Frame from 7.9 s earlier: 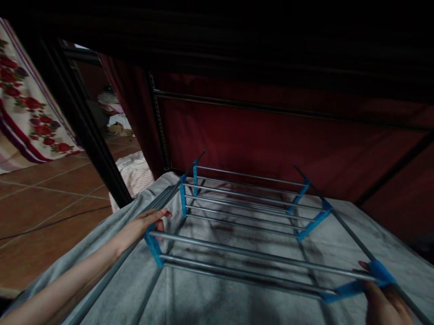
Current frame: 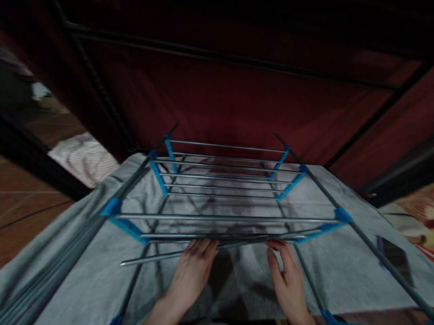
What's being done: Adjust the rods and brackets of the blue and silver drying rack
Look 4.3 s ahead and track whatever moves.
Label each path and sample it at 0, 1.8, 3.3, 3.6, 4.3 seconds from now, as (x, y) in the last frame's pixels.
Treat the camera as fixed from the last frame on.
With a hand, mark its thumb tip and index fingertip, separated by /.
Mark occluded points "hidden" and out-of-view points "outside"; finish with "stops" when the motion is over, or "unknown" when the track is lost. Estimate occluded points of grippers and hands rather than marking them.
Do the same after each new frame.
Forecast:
blue and silver drying rack: (227, 203) (217, 204) (211, 198) (208, 200) (211, 199)
silver metal rod: (220, 246) (233, 235) (222, 233) (221, 231) (223, 236)
left hand: (210, 253)/(218, 247) (93, 218)/(125, 227) (105, 215)/(125, 225) (84, 220)/(107, 233) (96, 215)/(135, 223)
right hand: (267, 251)/(262, 246) (233, 243)/(227, 230) (162, 240)/(155, 233) (175, 235)/(169, 233) (172, 235)/(162, 231)

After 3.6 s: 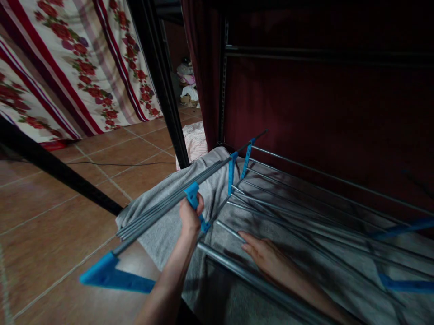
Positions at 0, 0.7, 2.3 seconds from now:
blue and silver drying rack: (298, 235) (305, 238) (297, 218)
silver metal rod: (298, 280) (298, 289) (288, 264)
left hand: (193, 190)/(200, 207) (202, 192)/(219, 212) (203, 191)/(224, 210)
right hand: (244, 243)/(236, 234) (240, 240)/(231, 229) (243, 239)/(237, 224)

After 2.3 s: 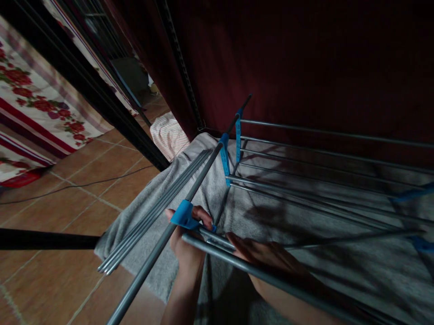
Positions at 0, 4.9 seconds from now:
blue and silver drying rack: (312, 217) (316, 228)
silver metal rod: (309, 287) (320, 289)
right hand: (241, 257)/(230, 237) (210, 238)/(209, 234)

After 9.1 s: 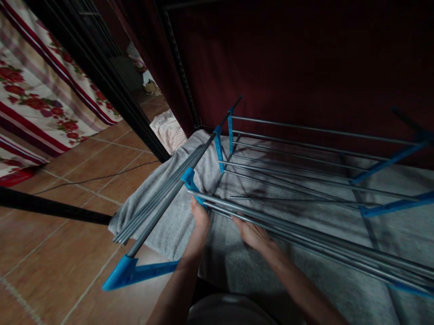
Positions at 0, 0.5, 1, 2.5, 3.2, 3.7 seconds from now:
blue and silver drying rack: (285, 199) (282, 191) (285, 194) (289, 196) (289, 196) (286, 183)
silver metal rod: (288, 239) (275, 227) (279, 230) (279, 230) (279, 230) hidden
left hand: (194, 194)/(202, 198) (197, 197)/(199, 194) (210, 201)/(208, 202) (201, 219)/(189, 204) unknown
right hand: (240, 222)/(230, 214) (239, 225)/(232, 217) (402, 302)/(411, 288) (379, 298)/(396, 291) (324, 171)/(314, 175) (272, 172)/(263, 167)

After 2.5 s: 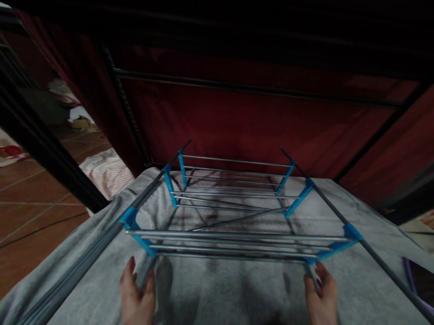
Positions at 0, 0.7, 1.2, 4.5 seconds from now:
blue and silver drying rack: (234, 212) (234, 212) (233, 204) (221, 206)
right hand: (306, 273)/(314, 263) (250, 189)/(246, 193) (222, 197)/(215, 195) unknown

